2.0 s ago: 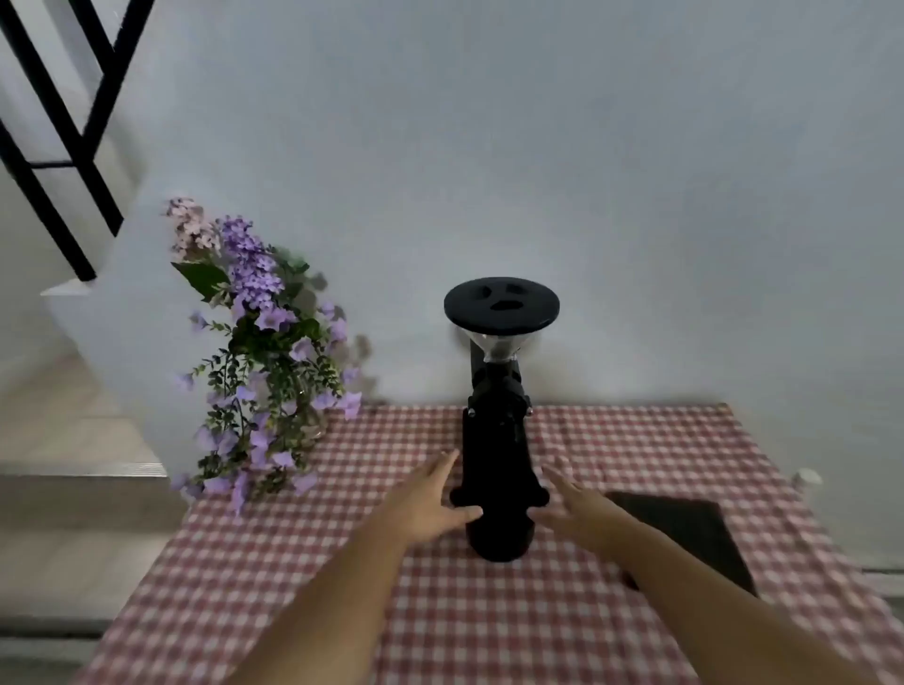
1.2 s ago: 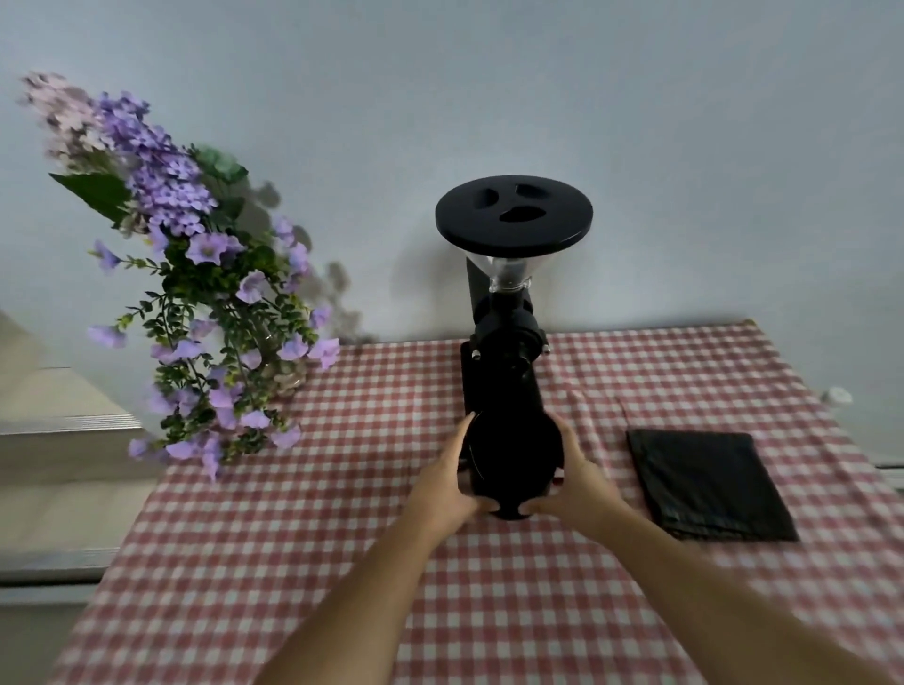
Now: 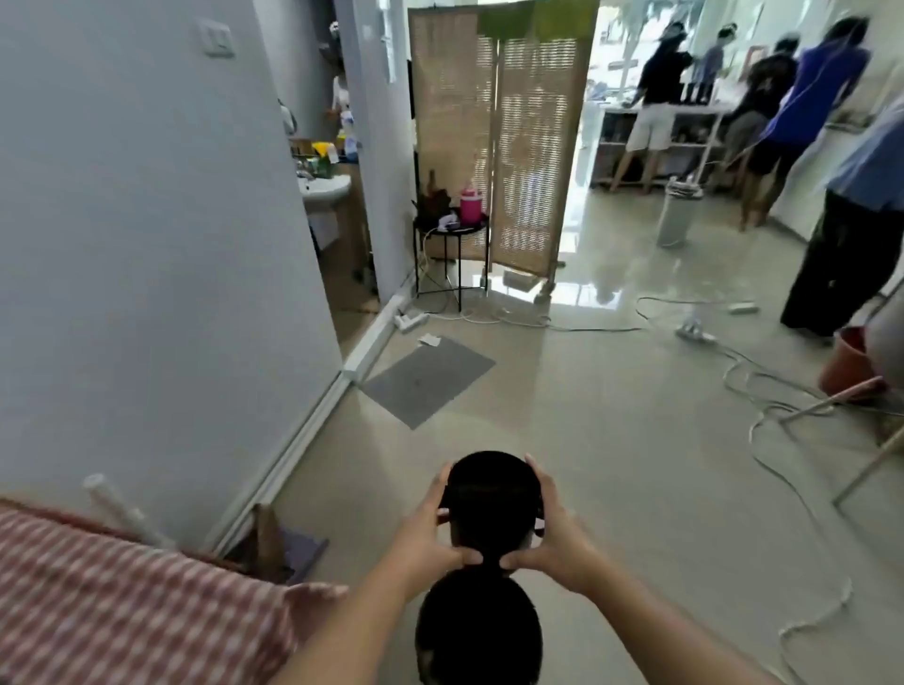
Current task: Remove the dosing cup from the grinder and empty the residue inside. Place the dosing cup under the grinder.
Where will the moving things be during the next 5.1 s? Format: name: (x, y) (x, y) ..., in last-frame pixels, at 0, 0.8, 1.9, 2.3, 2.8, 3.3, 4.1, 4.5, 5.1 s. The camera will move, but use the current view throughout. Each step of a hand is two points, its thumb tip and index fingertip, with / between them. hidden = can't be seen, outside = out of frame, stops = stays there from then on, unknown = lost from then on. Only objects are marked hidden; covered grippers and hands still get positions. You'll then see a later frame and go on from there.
black dosing cup: (493, 506) (483, 647) (496, 627) (494, 619) (477, 544) (346, 517) outside outside outside
left hand: (481, 565)/(458, 462) (468, 627)/(454, 605) (483, 582)/(472, 585) (484, 578)/(465, 573) (472, 571)/(452, 513) (358, 580)/(297, 490) outside outside outside
right hand: (498, 568)/(523, 455) (493, 618)/(509, 614) (504, 581)/(502, 595) (499, 571)/(509, 578) (486, 565)/(501, 503) (372, 575)/(361, 459) outside outside outside

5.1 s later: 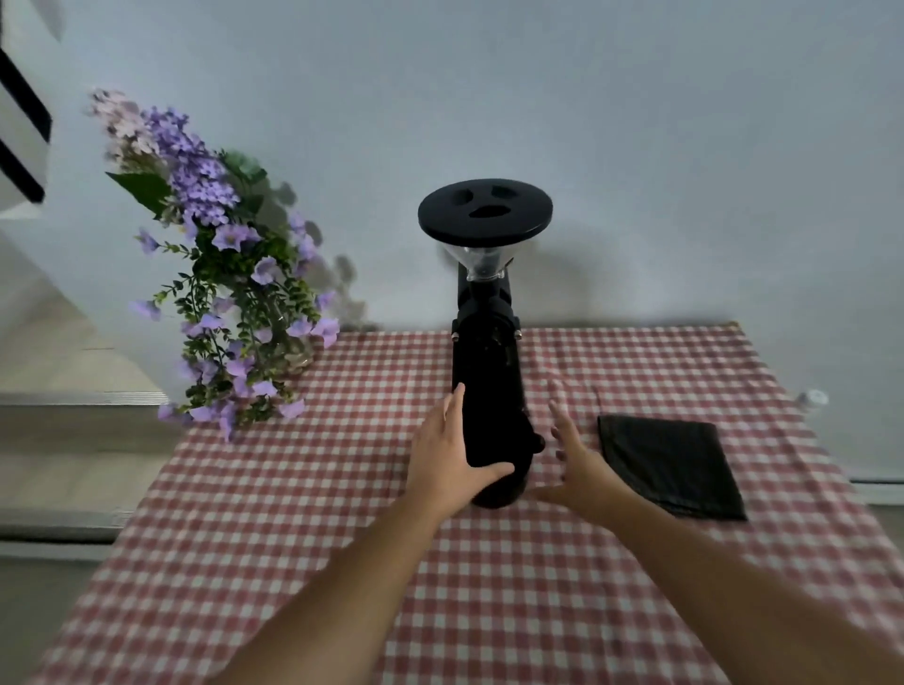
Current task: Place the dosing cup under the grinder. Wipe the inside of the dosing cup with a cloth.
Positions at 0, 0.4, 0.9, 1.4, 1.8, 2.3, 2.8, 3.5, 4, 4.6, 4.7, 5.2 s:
black dosing cup: (500, 455) (498, 458) (498, 458) (498, 458) (498, 458) (487, 458) (498, 478) stops
dark cloth: (670, 466) (670, 466) (676, 468) (662, 432) (600, 435) (510, 435) (506, 456) (527, 472) (525, 470) (522, 475) (521, 475) (523, 498)
left hand: (514, 459)/(458, 379) (656, 479)/(624, 413) (649, 455)/(632, 417) (637, 427)/(642, 388) (551, 407)/(558, 360) (478, 487)/(461, 401) (518, 515)/(470, 445) (517, 523)/(509, 414) (519, 522)/(506, 414) (500, 523)/(512, 418) (501, 522)/(512, 419) (507, 526)/(512, 423)
right hand: (526, 491)/(553, 396) (687, 480)/(690, 459) (712, 453)/(714, 425) (684, 433)/(691, 401) (604, 421)/(597, 400) (517, 458)/(496, 424) (510, 482)/(491, 442) (526, 468)/(501, 454) (530, 466)/(501, 450) (503, 481)/(489, 455) (506, 486)/(492, 466) (510, 502)/(490, 486)

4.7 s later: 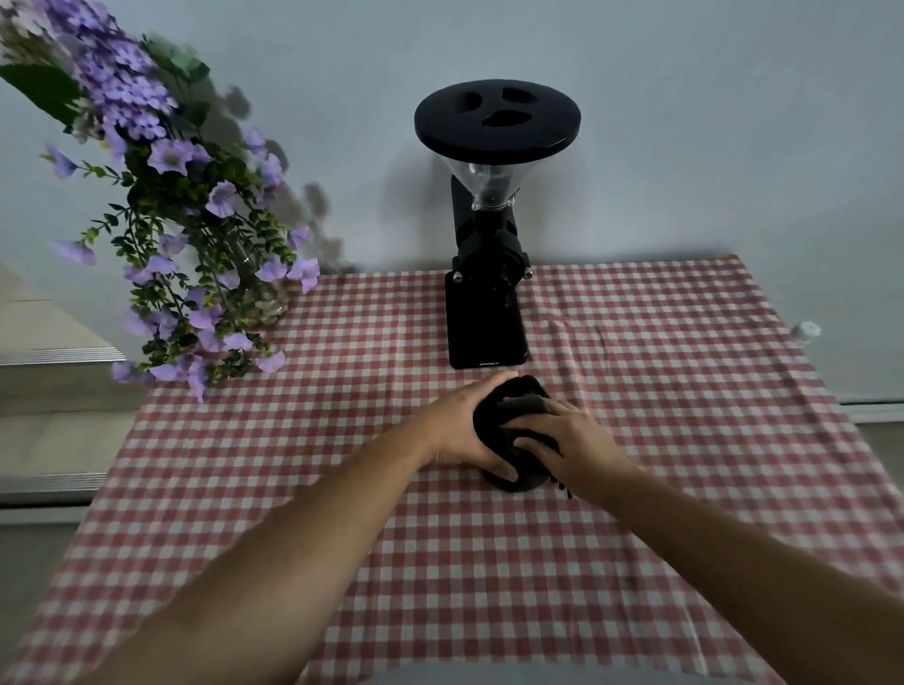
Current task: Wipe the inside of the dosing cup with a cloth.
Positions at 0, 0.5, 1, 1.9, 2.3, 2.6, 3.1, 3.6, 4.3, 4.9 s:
dark cloth: (531, 427) (534, 450) (549, 449) (585, 484) (556, 450) (593, 458) (545, 434) (568, 443) (596, 428) (582, 435)
right hand: (519, 439)/(501, 420) (524, 456)/(502, 440) (534, 442)/(512, 434) (559, 460)/(539, 454) (558, 449)/(536, 435) (557, 415)/(541, 421) (535, 429)/(510, 427) (561, 444)/(535, 444) (585, 397)/(555, 398) (564, 400)/(539, 398)

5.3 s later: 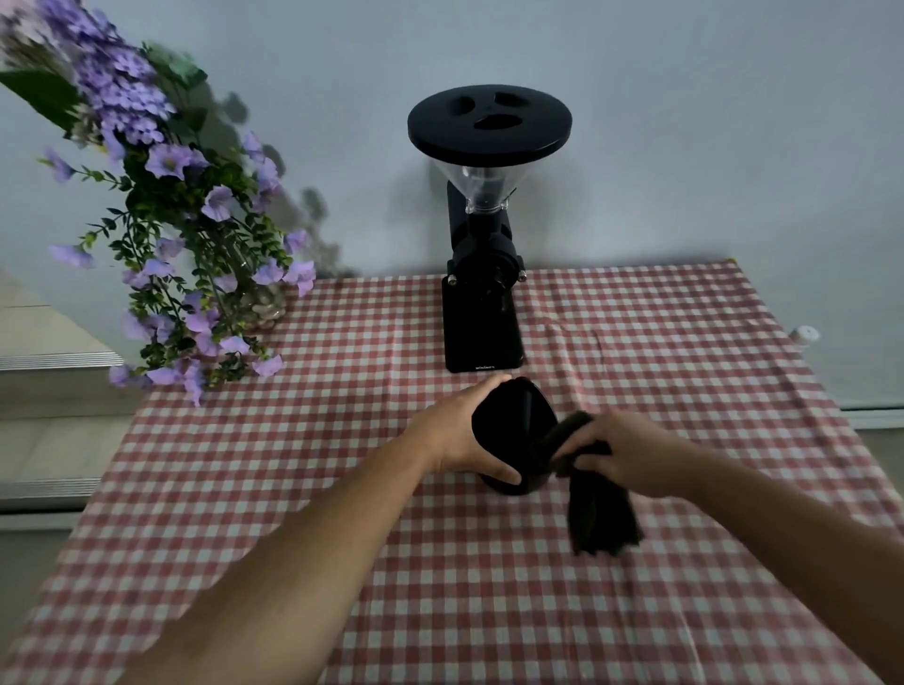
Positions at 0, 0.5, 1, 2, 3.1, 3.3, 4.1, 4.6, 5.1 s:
black dosing cup: (514, 434) (512, 433) (516, 435) (524, 434) (527, 436) (529, 435) (532, 431) (538, 431) (532, 424)
dark cloth: (596, 494) (565, 489) (599, 496) (588, 433) (571, 485) (591, 430) (589, 462) (575, 466) (583, 451)
left hand: (517, 480)/(513, 370) (520, 484)/(513, 373) (519, 482)/(513, 369) (526, 478)/(528, 371) (513, 477)/(522, 368) (507, 476)/(530, 368) (495, 441)/(549, 363) (547, 472)/(530, 359) (538, 475)/(514, 356)
right hand: (574, 458)/(545, 455) (554, 464)/(525, 458) (583, 462)/(556, 459) (583, 386)/(558, 382) (586, 450)/(565, 429) (603, 400)/(583, 380) (596, 428)/(570, 414) (584, 441)/(562, 424) (589, 419)/(567, 411)

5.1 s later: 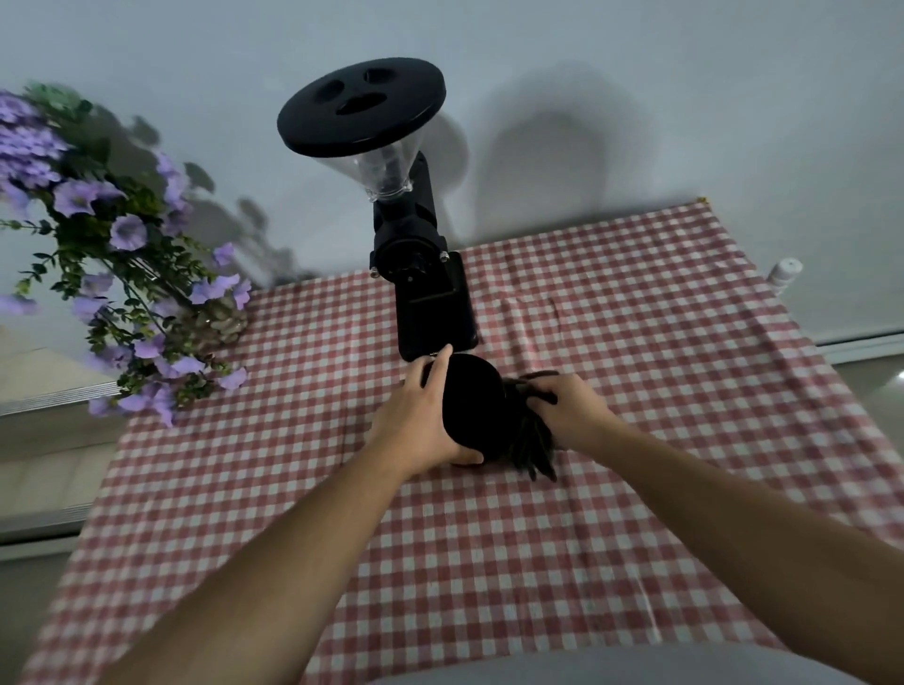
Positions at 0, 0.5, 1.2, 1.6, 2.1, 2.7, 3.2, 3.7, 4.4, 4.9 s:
dark cloth: (528, 427) (526, 416) (517, 394) (517, 417) (522, 435) (553, 396) (529, 406) (480, 381) (503, 416) (537, 440)
left hand: (484, 457)/(449, 339) (501, 450)/(473, 341) (496, 449)/(470, 343) (499, 449)/(476, 349) (493, 451)/(474, 352) (500, 450)/(434, 340) (499, 441)/(449, 353) (491, 450)/(452, 362) (486, 450)/(446, 357) (483, 448)/(452, 355)
right hand: (531, 394)/(510, 388) (526, 400)/(507, 391) (520, 377)/(501, 360) (518, 401)/(493, 391) (525, 419)/(510, 404) (541, 362)/(521, 352) (531, 379)/(514, 358) (489, 399)/(469, 350) (495, 411)/(458, 407) (495, 413)/(475, 417)

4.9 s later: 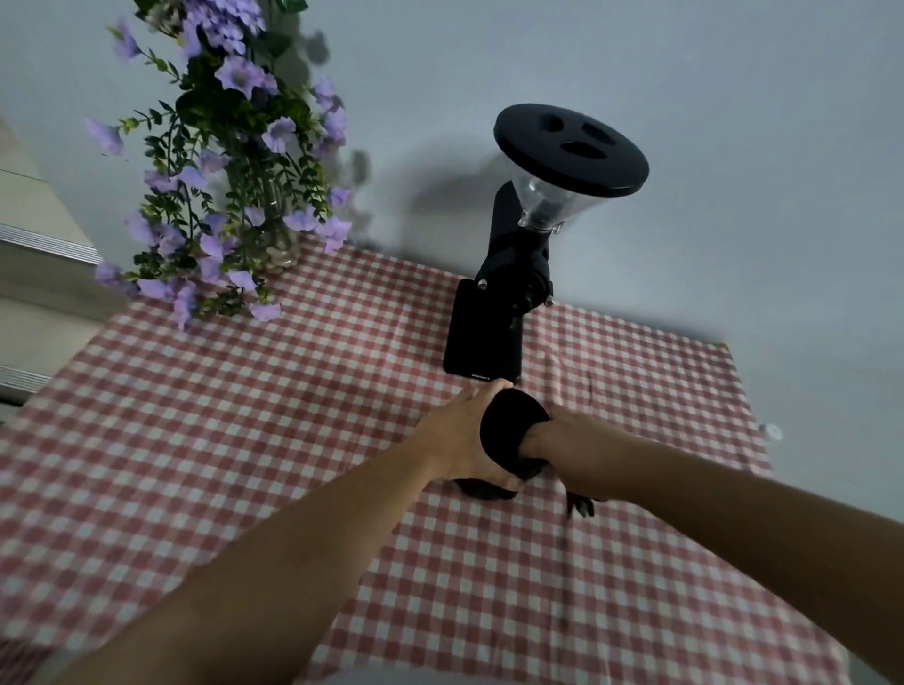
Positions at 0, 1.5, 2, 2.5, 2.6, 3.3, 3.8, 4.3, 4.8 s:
dark cloth: (578, 500) (539, 410) (584, 410) (606, 452) (583, 417) (583, 417) (572, 459) (575, 442) (557, 442)
right hand: (547, 460)/(519, 455) (551, 415)/(513, 410) (567, 378)/(539, 383) (598, 413)/(563, 410) (583, 387)/(539, 379) (580, 384)/(545, 380) (590, 440)/(584, 412) (594, 431)/(584, 405) (576, 432)/(563, 405)

